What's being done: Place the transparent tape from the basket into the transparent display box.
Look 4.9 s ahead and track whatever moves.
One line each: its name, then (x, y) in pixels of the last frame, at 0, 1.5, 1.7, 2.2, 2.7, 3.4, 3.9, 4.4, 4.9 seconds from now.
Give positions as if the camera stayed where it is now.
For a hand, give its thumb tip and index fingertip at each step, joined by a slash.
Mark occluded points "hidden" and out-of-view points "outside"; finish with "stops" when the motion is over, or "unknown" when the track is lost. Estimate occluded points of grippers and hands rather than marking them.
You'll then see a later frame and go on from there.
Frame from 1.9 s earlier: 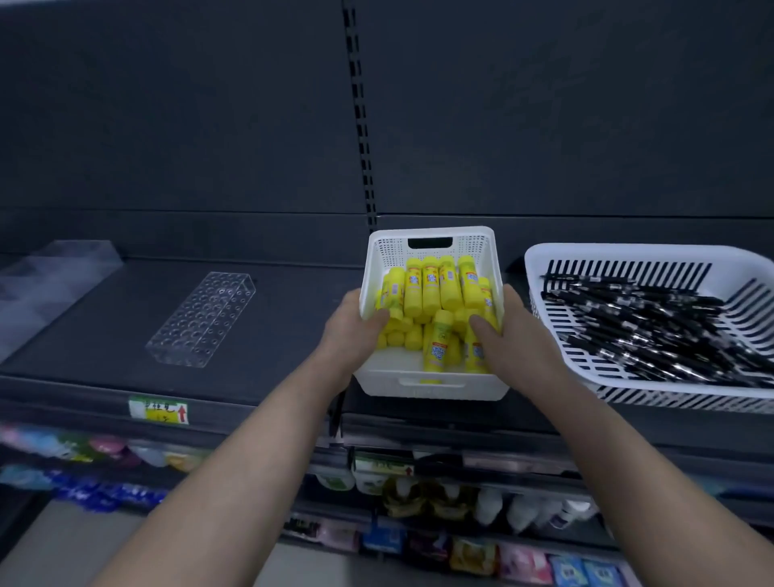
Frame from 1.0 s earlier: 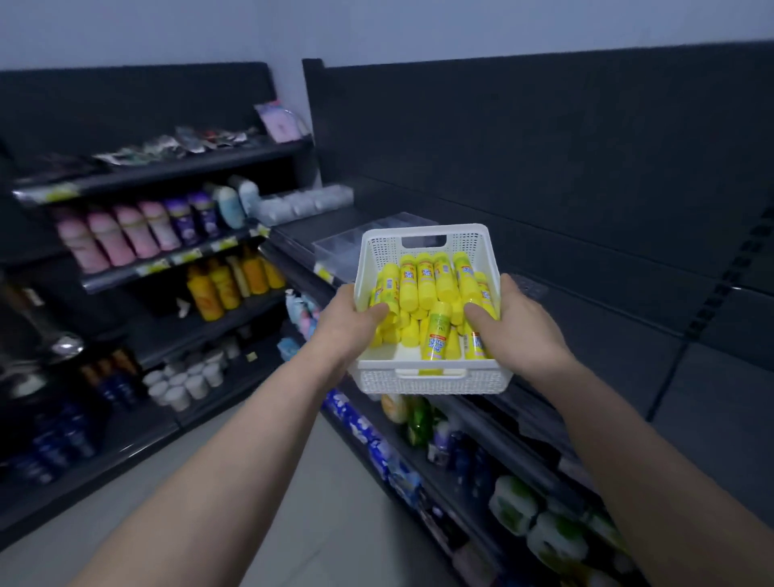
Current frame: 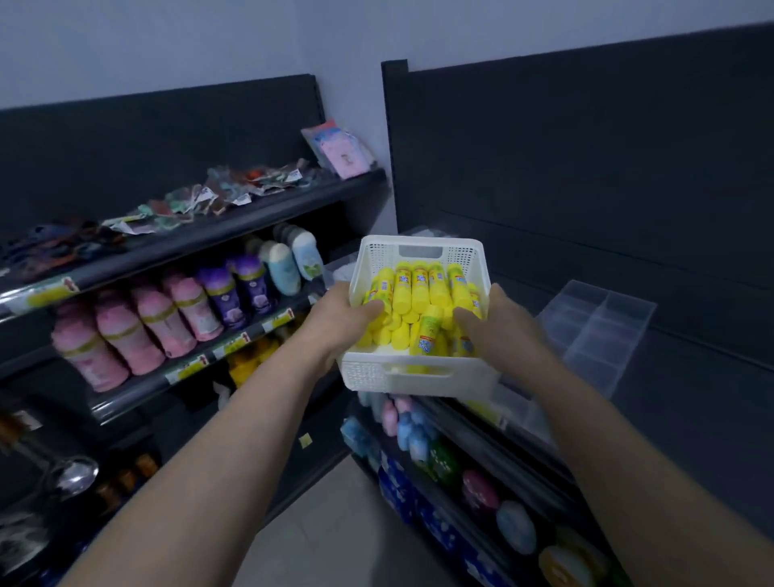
white plastic basket of glue sticks: (420, 317) (461, 287) stops
yellow glue stick: hidden hidden hidden (461, 259) (466, 224) (477, 233) (462, 224) (542, 228) (585, 277)
yellow glue stick: hidden hidden hidden hidden (488, 252) (508, 280) (480, 268) (582, 254) (630, 267)
left hand: (383, 299)/(375, 292) (444, 269)/(441, 261) (455, 272)/(457, 259) (461, 261)/(472, 251) (465, 215)/(472, 206) (472, 219)/(475, 214) (459, 211)/(460, 206) (538, 212)/(544, 204) (588, 262)/(593, 257)
right hand: (460, 305)/(482, 304) (514, 276)/(510, 271) (499, 272)/(492, 267) (492, 282)/(472, 269) (489, 248)/(498, 240) (517, 265)/(527, 263) (464, 268)/(494, 261) (585, 245)/(610, 236) (638, 260)/(640, 239)

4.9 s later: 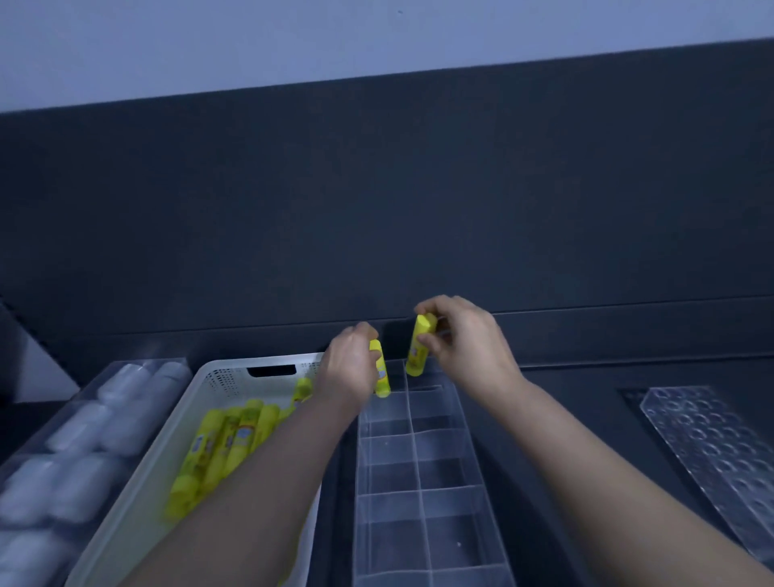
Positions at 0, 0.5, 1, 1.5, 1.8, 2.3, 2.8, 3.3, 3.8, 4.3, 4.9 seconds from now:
clear divided display box: (423, 484) (423, 484) (423, 484) (445, 491) (458, 481) (454, 475) stops
yellow glue stick: (420, 345) (391, 360) (409, 361) stops
yellow glue stick: hidden hidden hidden hidden hidden hidden (291, 403) (216, 388) (196, 381) (204, 360) (425, 335)
yellow glue stick: hidden hidden hidden hidden hidden hidden hidden hidden hidden (236, 394) (470, 342)
left hand: (373, 348)/(372, 336) (362, 351)/(371, 331) (337, 370)/(344, 366) (377, 409)/(386, 411) (381, 394)/(391, 385) (227, 413)/(245, 405) (267, 422)/(255, 420) (173, 388)/(180, 366) (148, 381)/(159, 357) (159, 353)/(165, 328) (415, 313)/(424, 291)
right hand: (425, 337)/(415, 311) (393, 346)/(383, 326) (417, 363)/(411, 338) (448, 397)/(454, 380) (455, 386)/(457, 373) (328, 393)/(317, 389) (319, 396)/(308, 387) (273, 422)/(255, 406) (184, 433)/(196, 401) (216, 404)/(221, 374) (480, 331)/(477, 301)

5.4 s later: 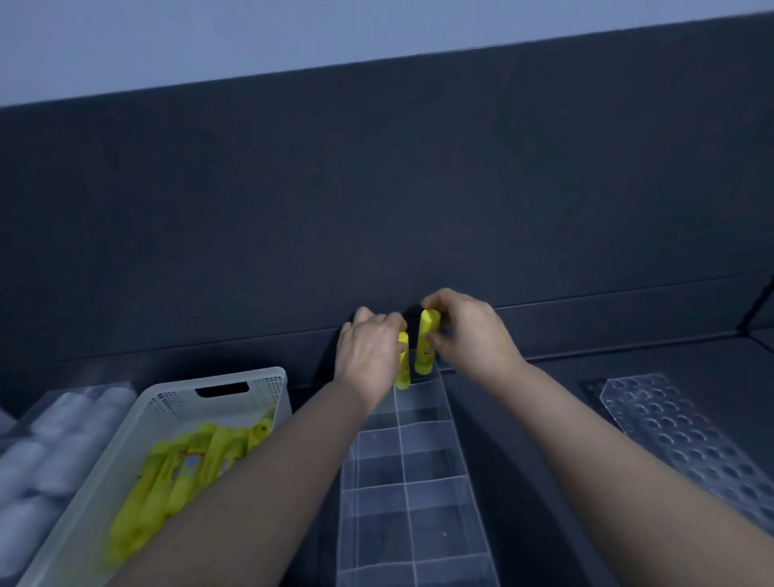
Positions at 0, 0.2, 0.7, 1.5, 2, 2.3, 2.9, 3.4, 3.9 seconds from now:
yellow glue stick: (427, 341) (422, 353) stops
yellow glue stick: hidden hidden hidden hidden hidden hidden (179, 447) (134, 427) (98, 427)
left hand: (404, 332)/(403, 317) (399, 333)/(399, 317) (375, 332)/(374, 321) (130, 466)/(163, 452) (159, 544)/(161, 477) (156, 506)/(158, 473) (167, 496)/(172, 456) (97, 432)/(114, 402) (63, 425)/(72, 389)
right hand: (434, 334)/(423, 306) (434, 341)/(418, 322) (415, 342)/(408, 318) (229, 458)/(213, 447) (208, 464)/(198, 457) (200, 457)/(182, 452) (181, 470)/(172, 457) (187, 460)/(180, 440) (145, 448)/(151, 421)

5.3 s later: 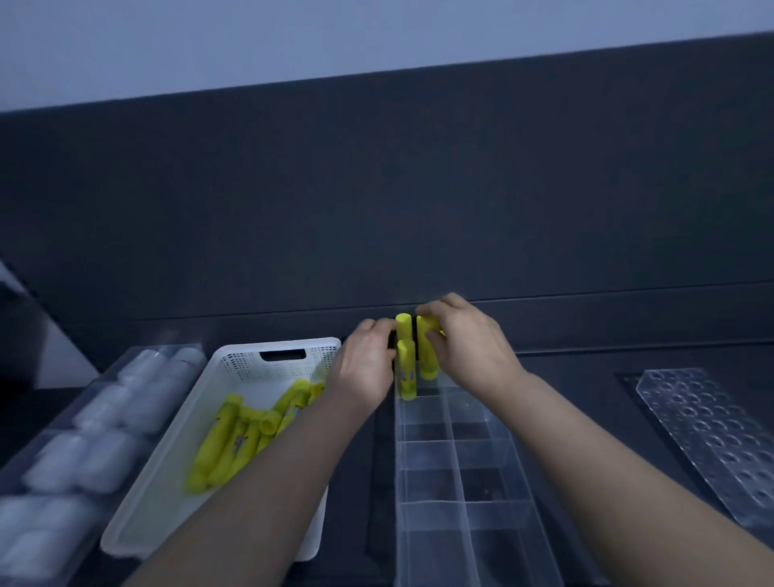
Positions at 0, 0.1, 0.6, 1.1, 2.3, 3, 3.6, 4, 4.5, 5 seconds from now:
yellow glue stick: (427, 347) (423, 351) (424, 367) stops
yellow glue stick: hidden hidden hidden hidden (251, 354) (210, 356) (378, 326) (451, 352) (450, 367) (449, 365)
yellow glue stick: hidden hidden hidden hidden (301, 388) (272, 377) (426, 346) (491, 346) (473, 347) (467, 364)
left hand: (388, 348)/(396, 324) (372, 344)/(380, 325) (332, 350)/(345, 332) (233, 394)/(256, 379) (215, 352)/(222, 331) (164, 346)/(178, 323) (359, 301)/(366, 283) (455, 323)/(455, 308) (441, 330)/(447, 311) (376, 324)/(390, 310)
right hand: (431, 323)/(416, 304) (428, 328)/(412, 308) (422, 349)/(412, 322) (322, 387)/(303, 371) (296, 386)/(280, 373) (260, 375)/(281, 341) (420, 308)/(427, 298) (486, 319)/(488, 302) (479, 329)/(467, 314) (470, 338)/(456, 313)

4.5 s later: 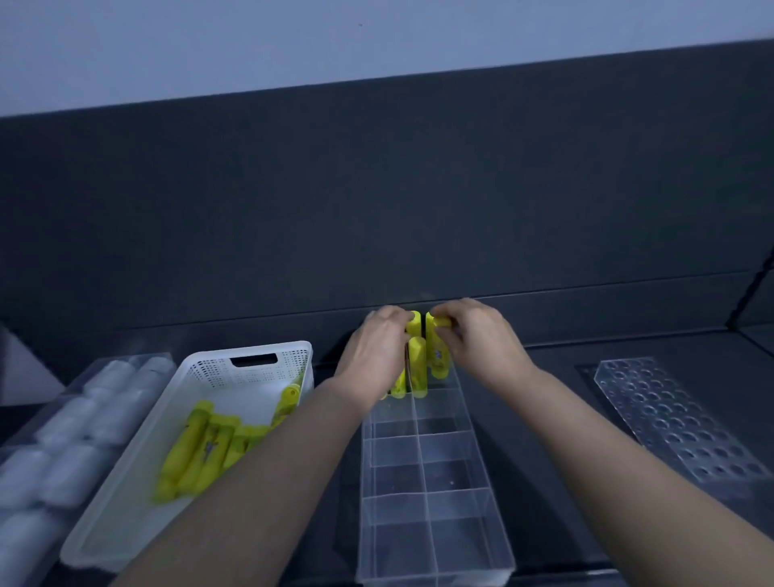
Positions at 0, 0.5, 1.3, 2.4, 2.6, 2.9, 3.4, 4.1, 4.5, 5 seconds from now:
yellow glue stick: (437, 345) (432, 361) stops
yellow glue stick: hidden hidden (300, 393) (261, 395) (278, 387) (241, 384) (218, 397) (196, 385) (337, 348) (378, 402)
yellow glue stick: hidden hidden (227, 491) (227, 491) (227, 491) (227, 491) (224, 494) (212, 400) (370, 354) (389, 383)
left hand: (405, 329)/(412, 311) (342, 326)/(357, 312) (287, 410)/(296, 373) (242, 384)/(240, 376) (257, 390)/(256, 373) (224, 380)/(226, 337) (193, 400)/(209, 363) (173, 374)/(182, 333) (324, 334)/(329, 305) (372, 393)/(386, 367)
right hand: (441, 327)/(430, 313) (434, 336)/(420, 312) (313, 393)/(311, 388) (278, 389)/(269, 381) (277, 390)/(269, 380) (268, 399)/(259, 388) (247, 460)/(201, 443) (222, 406)/(201, 363) (368, 346)/(374, 314) (401, 376)/(391, 345)

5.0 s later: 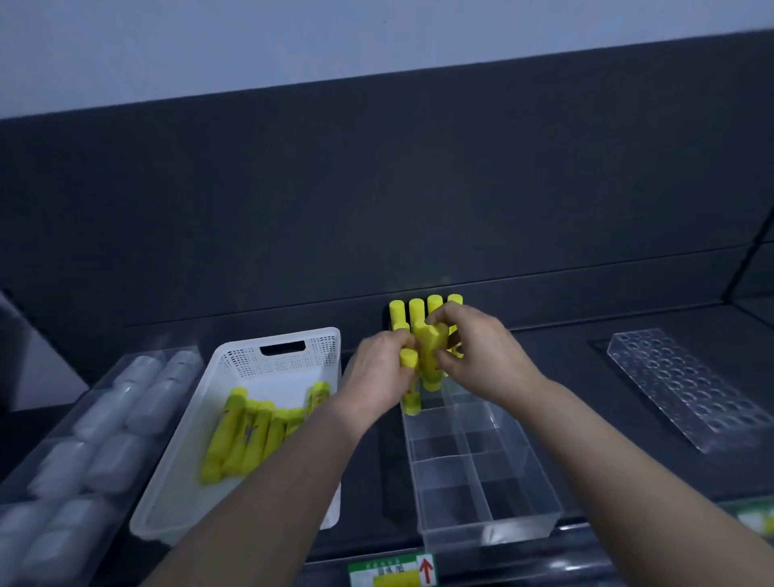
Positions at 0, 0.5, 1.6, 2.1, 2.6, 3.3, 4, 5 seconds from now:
yellow glue stick: (428, 356) (430, 377) stops
yellow glue stick: hidden hidden (289, 414) (254, 399) (278, 360) (469, 358) (454, 374) (454, 374)
yellow glue stick: hidden hidden (296, 430) (294, 425) (314, 367) (529, 351) (485, 371) (460, 382)
left hand: (408, 369)/(419, 344) (348, 347)/(357, 322) (276, 430)/(283, 405) (244, 394)/(241, 368) (277, 346)/(274, 324) (472, 331)/(477, 309) (439, 329)/(440, 309) (307, 456)/(311, 407)
right hand: (438, 349)/(427, 321) (436, 367)/(420, 335) (328, 411)/(316, 392) (313, 417)/(302, 409) (329, 358)/(324, 329) (528, 323)/(511, 303) (480, 349)/(460, 332) (338, 416)/(333, 414)

